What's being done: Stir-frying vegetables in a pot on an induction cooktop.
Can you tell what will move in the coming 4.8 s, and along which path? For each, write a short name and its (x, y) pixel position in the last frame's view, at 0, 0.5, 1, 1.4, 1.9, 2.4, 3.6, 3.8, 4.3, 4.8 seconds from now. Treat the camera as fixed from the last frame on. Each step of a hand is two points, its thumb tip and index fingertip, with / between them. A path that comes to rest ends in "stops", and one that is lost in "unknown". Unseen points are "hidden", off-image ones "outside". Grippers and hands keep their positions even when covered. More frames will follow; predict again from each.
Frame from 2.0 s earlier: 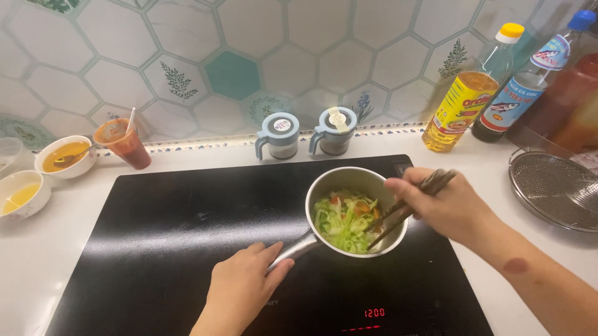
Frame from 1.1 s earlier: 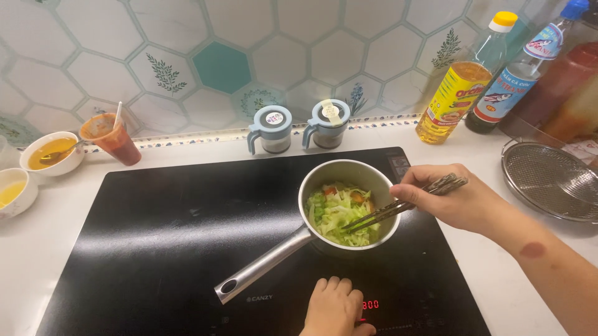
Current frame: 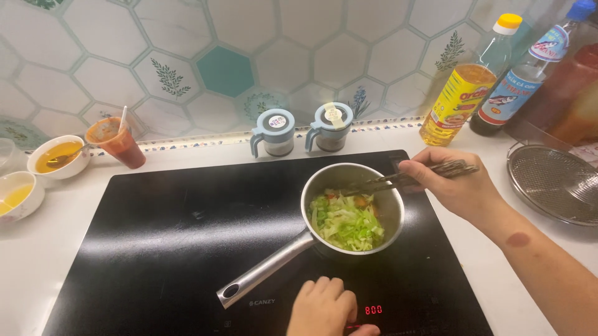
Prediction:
pair of dark chopsticks: (407, 179) (394, 200) (398, 186) (389, 205) (404, 181) (409, 184) (397, 193) (400, 208) (393, 219) (403, 187)
left hand: (373, 334)/(341, 321) (273, 272)/(261, 255) stops
right hand: (406, 165)/(403, 170) (382, 196)/(391, 202) (395, 178)/(394, 180) (383, 199)/(384, 201) (397, 177)/(397, 179) (397, 166)/(409, 176) (389, 177)/(393, 187) (378, 177)/(388, 200) (380, 213)/(391, 210) (399, 186)/(405, 184)

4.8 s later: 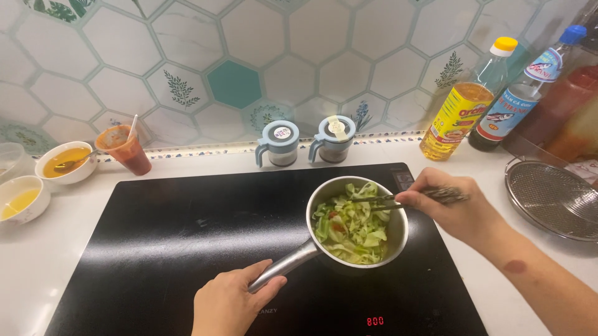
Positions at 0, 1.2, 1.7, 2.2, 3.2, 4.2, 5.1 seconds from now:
pair of dark chopsticks: (409, 199) (404, 212) (405, 188) (388, 225) (390, 209) (398, 222) (411, 211)
right hand: (405, 198)/(410, 196) (398, 195)/(399, 204) (395, 183)/(401, 189) (377, 211)/(383, 219) (378, 208)/(382, 209) (389, 209)/(391, 217) (409, 189)/(416, 206)

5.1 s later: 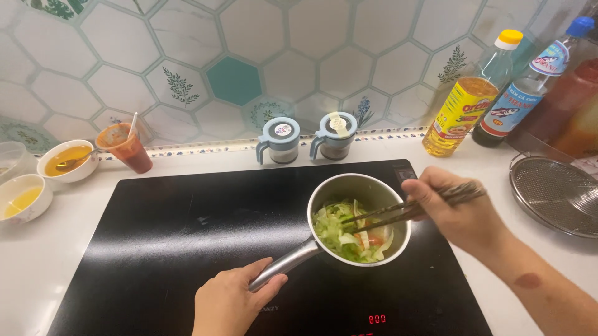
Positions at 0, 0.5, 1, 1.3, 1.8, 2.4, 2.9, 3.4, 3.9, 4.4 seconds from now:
pair of dark chopsticks: (413, 209) (405, 202) (424, 194) (399, 223) (381, 229) (394, 210) (383, 211) (374, 224) (400, 214) (414, 215)
right hand: (410, 186)/(418, 204) (402, 199)/(405, 200) (413, 188)/(418, 194) (374, 210)/(387, 217) (374, 228)/(380, 229) (386, 191)/(390, 203) (380, 203)/(381, 208) (366, 220)/(374, 224) (398, 201)/(397, 206) (404, 195)/(410, 208)

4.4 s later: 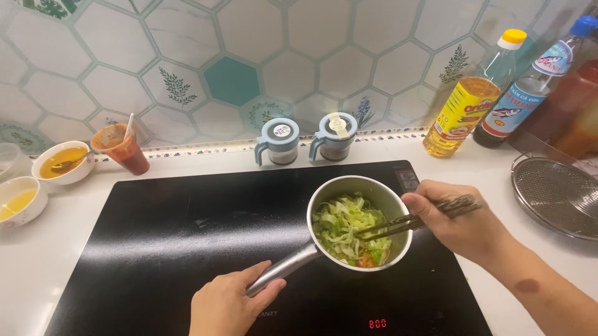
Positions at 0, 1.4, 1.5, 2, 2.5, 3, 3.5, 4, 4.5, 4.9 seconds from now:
pair of dark chopsticks: (417, 220) (393, 216) (417, 193) (401, 193) (376, 228) (415, 204) (400, 222) (394, 211) (427, 195) (426, 200)
right hand: (406, 200)/(412, 212) (391, 216)/(390, 216) (405, 192)/(405, 193) (392, 191)/(392, 192) (363, 221)/(367, 227) (396, 185)/(407, 197) (382, 202)/(385, 213) (384, 204)/(391, 211) (419, 174)/(417, 190) (419, 177)/(420, 196)

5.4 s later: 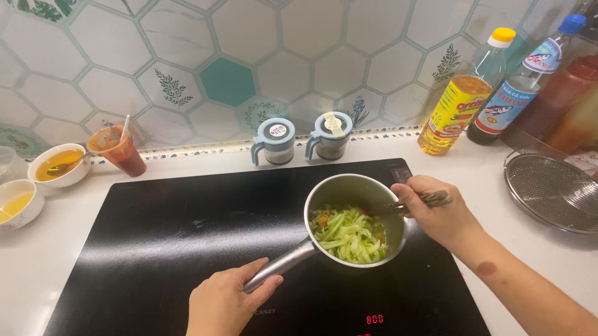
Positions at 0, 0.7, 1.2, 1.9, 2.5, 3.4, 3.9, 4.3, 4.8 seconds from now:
pair of dark chopsticks: (411, 204) (413, 205) (417, 202) (418, 198) (419, 198) (383, 209) (388, 199) (390, 211) (389, 210)
right hand: (398, 189)/(407, 202) (403, 187)/(406, 201) (413, 182)/(413, 200) (411, 185)/(413, 195) (408, 183)/(410, 195) (378, 206)/(377, 207) (379, 187)/(380, 195) (390, 195)/(387, 203) (383, 198)/(389, 205)

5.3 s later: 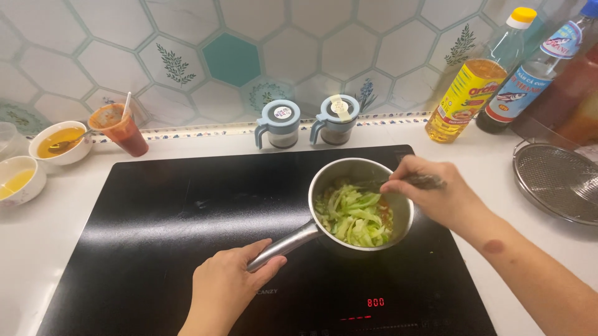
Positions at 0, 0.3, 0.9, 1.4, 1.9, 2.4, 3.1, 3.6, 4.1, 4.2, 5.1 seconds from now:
pair of dark chopsticks: (398, 184) (407, 192) (411, 179) (394, 216) (401, 194) (405, 199) (424, 195) (416, 199) (414, 201) (418, 200) (403, 190)
left hand: (282, 261)/(267, 240) (282, 262)/(268, 242) (283, 263)/(269, 242) (283, 261)/(268, 240) (282, 262)/(267, 242) (281, 262)/(267, 239) (283, 260)/(268, 241) (296, 256)/(276, 238) (372, 313)/(362, 302) (380, 316)/(365, 305) (352, 297)/(341, 290)
right hand: (390, 185)/(394, 184) (400, 183)/(406, 188) (397, 183)/(402, 181) (384, 217)/(385, 213) (388, 194)/(395, 195) (401, 186)/(399, 194) (421, 170)/(421, 186) (405, 192)/(417, 197) (406, 189)/(413, 198) (411, 186)/(414, 195) (399, 182)/(400, 187)

